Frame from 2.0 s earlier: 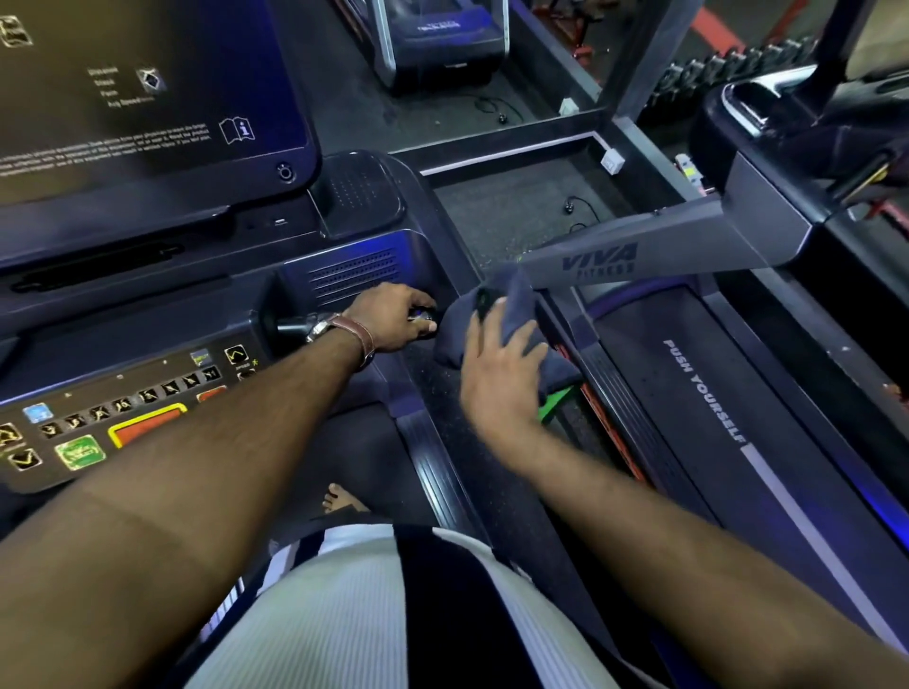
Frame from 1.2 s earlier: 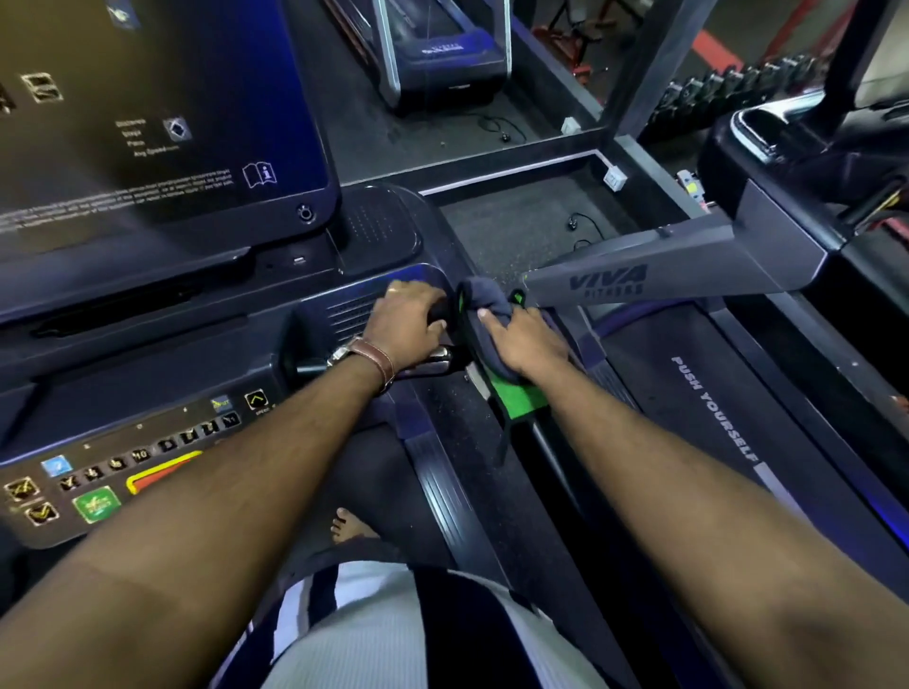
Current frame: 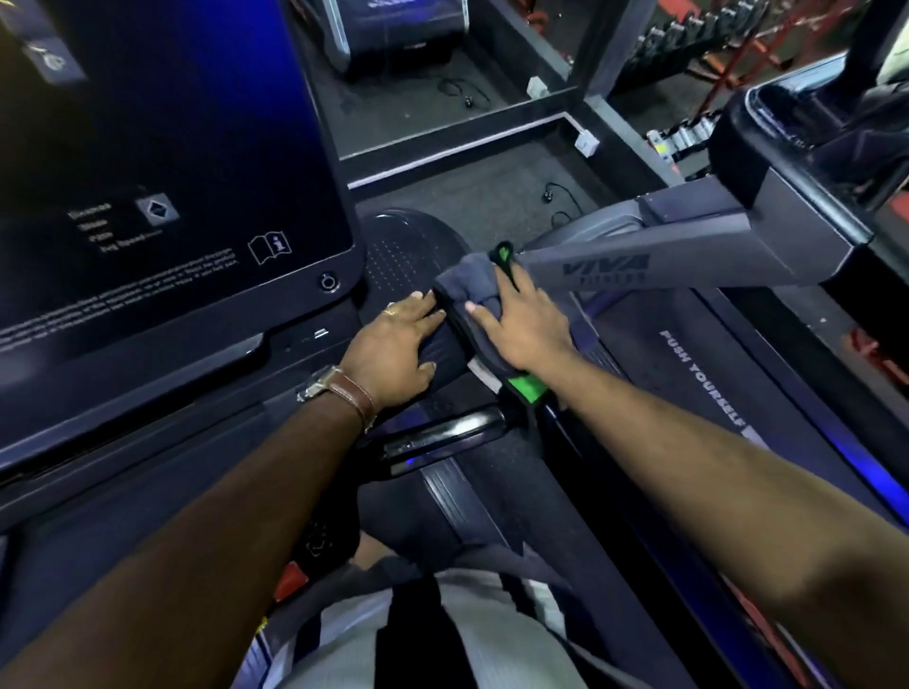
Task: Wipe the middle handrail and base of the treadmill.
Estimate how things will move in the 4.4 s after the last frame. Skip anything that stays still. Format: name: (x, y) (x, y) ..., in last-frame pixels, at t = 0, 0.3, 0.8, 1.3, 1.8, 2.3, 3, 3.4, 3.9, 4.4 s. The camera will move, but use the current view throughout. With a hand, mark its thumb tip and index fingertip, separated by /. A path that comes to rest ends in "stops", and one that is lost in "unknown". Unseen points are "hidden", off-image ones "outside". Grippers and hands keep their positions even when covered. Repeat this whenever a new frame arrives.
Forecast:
grey and green cleaning cloth: (486, 305) (453, 276) (452, 269) (425, 260) (417, 243) (412, 247) (422, 311) (430, 326) (431, 292) (485, 387)
left hand: (433, 359)/(442, 301) (431, 363)/(439, 304) (419, 365)/(414, 307) (400, 389)/(389, 343) (397, 410)/(376, 355) (401, 417)/(381, 367) (393, 419)/(377, 399) (396, 424)/(376, 419) (392, 416)/(374, 411) (391, 441)/(369, 436)
right hand: (471, 295)/(499, 269) (441, 279)/(455, 247) (444, 275)/(436, 242) (407, 288)/(388, 252) (376, 262)/(365, 224) (369, 273)/(361, 237) (414, 322)/(393, 290) (427, 326)/(411, 287) (430, 292)/(423, 267) (471, 377)/(482, 376)

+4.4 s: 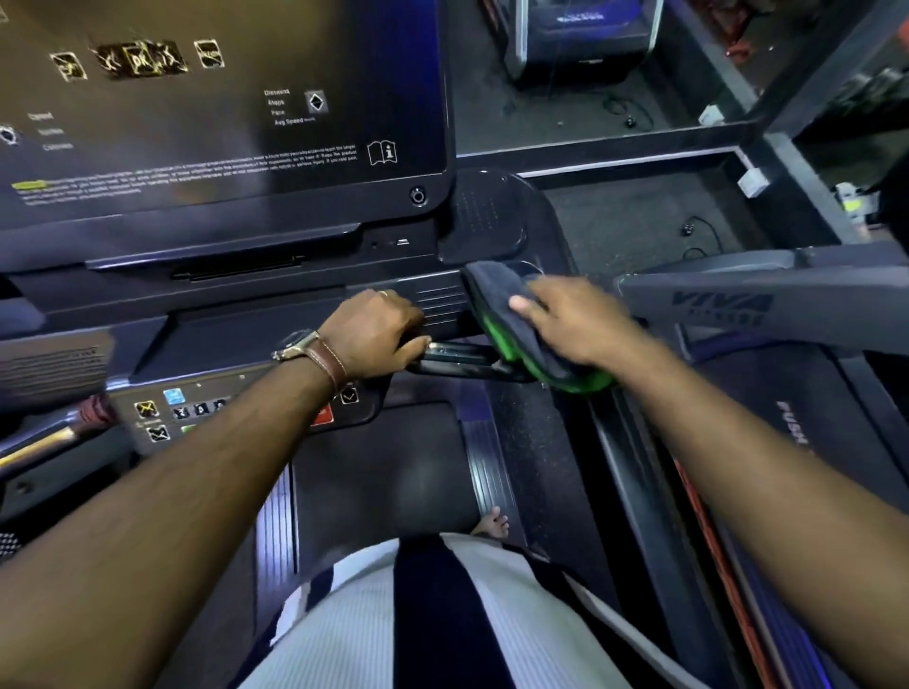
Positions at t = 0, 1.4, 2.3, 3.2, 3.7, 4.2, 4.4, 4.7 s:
grey and green cleaning cloth: (521, 324) (481, 363) (490, 353) (488, 354) (481, 344) (429, 363) (440, 377) (437, 350)
left hand: (425, 337)/(412, 332) (379, 352)/(394, 338) (386, 356)/(401, 334) (387, 350)/(405, 303) (384, 343)/(398, 318) (387, 358)/(398, 311) stops
right hand: (509, 308)/(523, 317) (471, 334)/(489, 337) (484, 343)/(504, 332) (504, 379)/(498, 333) (482, 368)/(479, 338) (423, 390)/(432, 349) (430, 393)/(434, 360) (447, 392)/(446, 352)

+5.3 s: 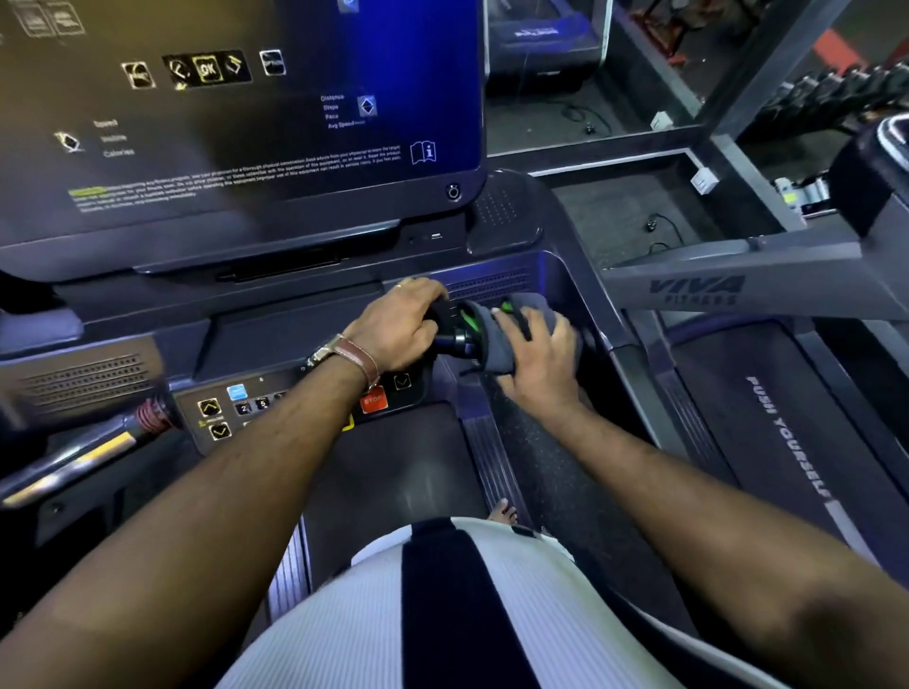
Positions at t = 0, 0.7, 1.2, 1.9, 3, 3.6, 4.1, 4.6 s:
grey and green cleaning cloth: (501, 330) (471, 331) (533, 343) (533, 341) (460, 335) (144, 428) (124, 420) (81, 446)
left hand: (424, 325)/(440, 304) (427, 331)/(440, 287) (430, 328)/(440, 287) (436, 332)/(442, 290) (397, 328)/(403, 296) (40, 499)/(26, 486) outside (16, 547)/outside
right hand: (500, 367)/(508, 314) (444, 361)/(447, 320) (520, 326)/(544, 331) (522, 345)/(541, 330) (470, 340)/(466, 310) (123, 423)/(89, 411) (95, 469)/(71, 417) (65, 489)/(39, 441)

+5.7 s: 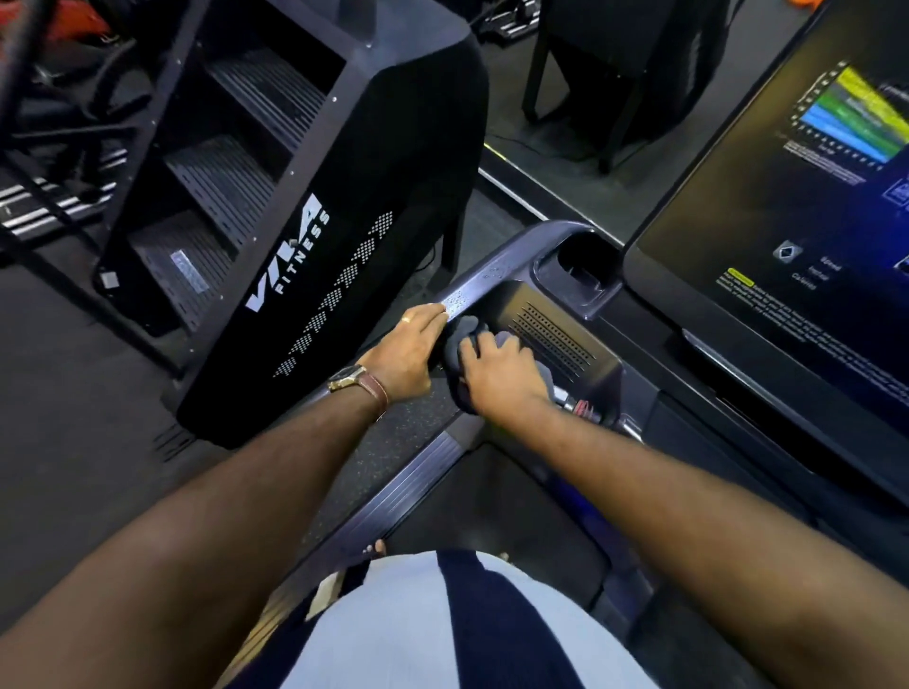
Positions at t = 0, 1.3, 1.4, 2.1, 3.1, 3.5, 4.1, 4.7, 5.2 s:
grey and green cleaning cloth: (483, 362) (486, 360) (497, 368) (486, 368) (539, 380) (552, 251) (583, 280) (591, 239) (589, 263)
left hand: (421, 363)/(436, 313) (425, 362)/(441, 317) (424, 361)/(441, 320) (426, 358)/(440, 326) (457, 322)/(460, 299) (494, 293)/(488, 265) (502, 287)/(490, 262) stops
right hand: (482, 385)/(483, 352) (487, 394)/(469, 358) (505, 407)/(488, 367) (444, 360)/(470, 325) (520, 416)/(512, 366) (527, 277)/(546, 240) (550, 302)/(563, 305) (580, 244)/(598, 236) (544, 265)/(560, 259)

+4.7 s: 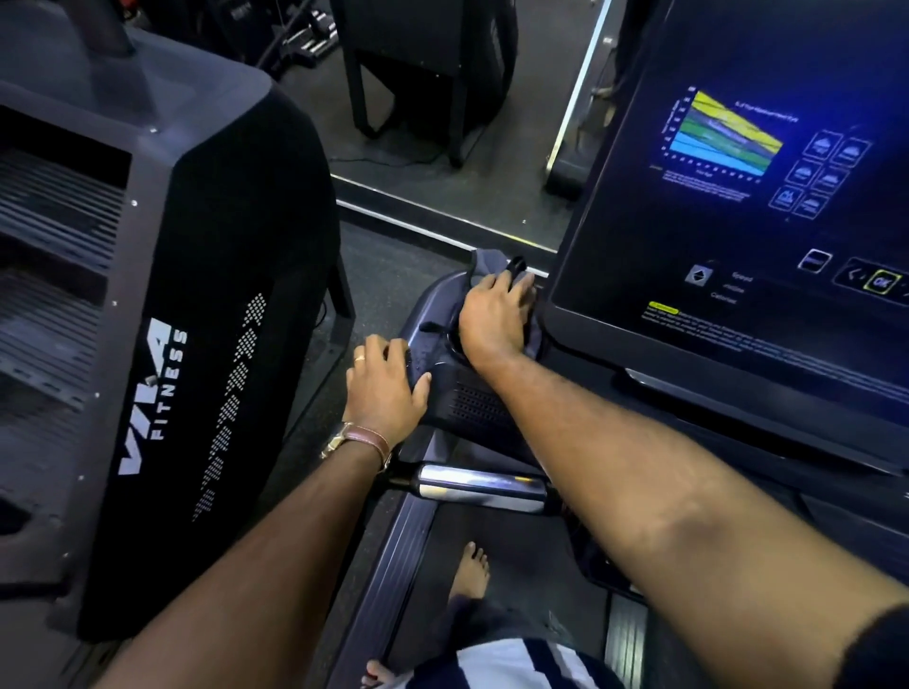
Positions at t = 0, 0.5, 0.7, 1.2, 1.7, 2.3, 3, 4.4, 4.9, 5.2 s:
grey and green cleaning cloth: (497, 291) (502, 311) (493, 318) (470, 338) (488, 348) (495, 331) (450, 278) (424, 332) (423, 325) (417, 337)
left hand: (426, 378)/(402, 357) (428, 377)/(403, 355) (424, 379)/(401, 357) (426, 379)/(403, 358) (427, 379)/(403, 356) (425, 379)/(402, 359) (425, 379)/(399, 360) (409, 418)/(376, 402) (404, 427)/(369, 411) (403, 431)/(360, 420)
right hand: (489, 302)/(502, 283) (459, 330)/(470, 313) unknown

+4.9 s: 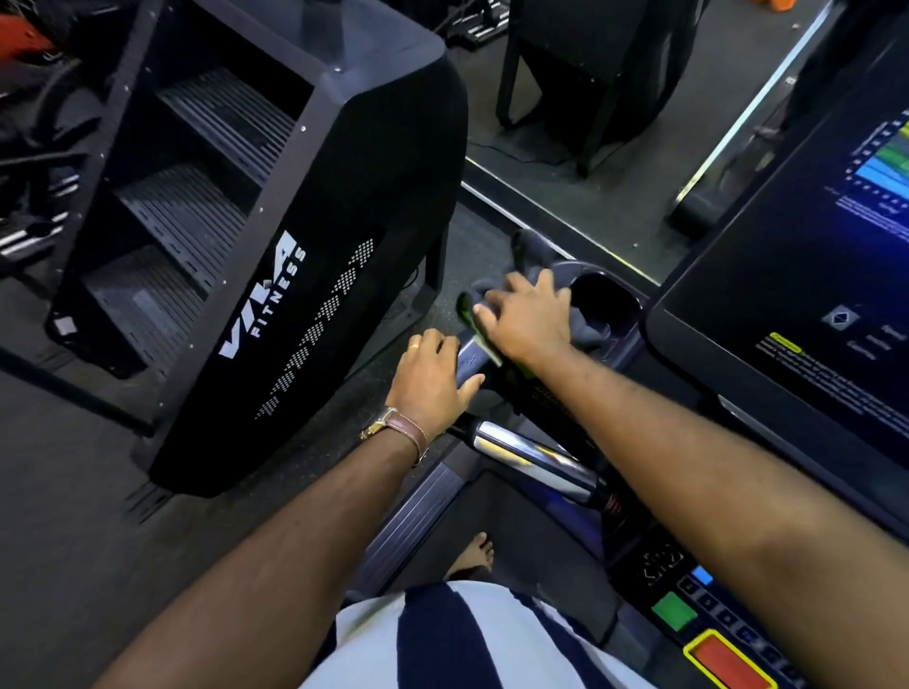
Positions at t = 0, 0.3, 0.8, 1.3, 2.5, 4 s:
grey and green cleaning cloth: (523, 296) (518, 300) (521, 314) (515, 330) (507, 332) (470, 373)
left hand: (478, 380)/(450, 356) (475, 384)/(440, 361) (469, 393)/(437, 367) (448, 421)/(417, 388) (421, 443)/(385, 420) (397, 470)/(353, 464)
right hand: (479, 310)/(490, 308) (522, 267)/(512, 253) (465, 322)/(463, 292) (475, 341)/(480, 307) (442, 340)/(457, 321) (428, 372)/(438, 353)

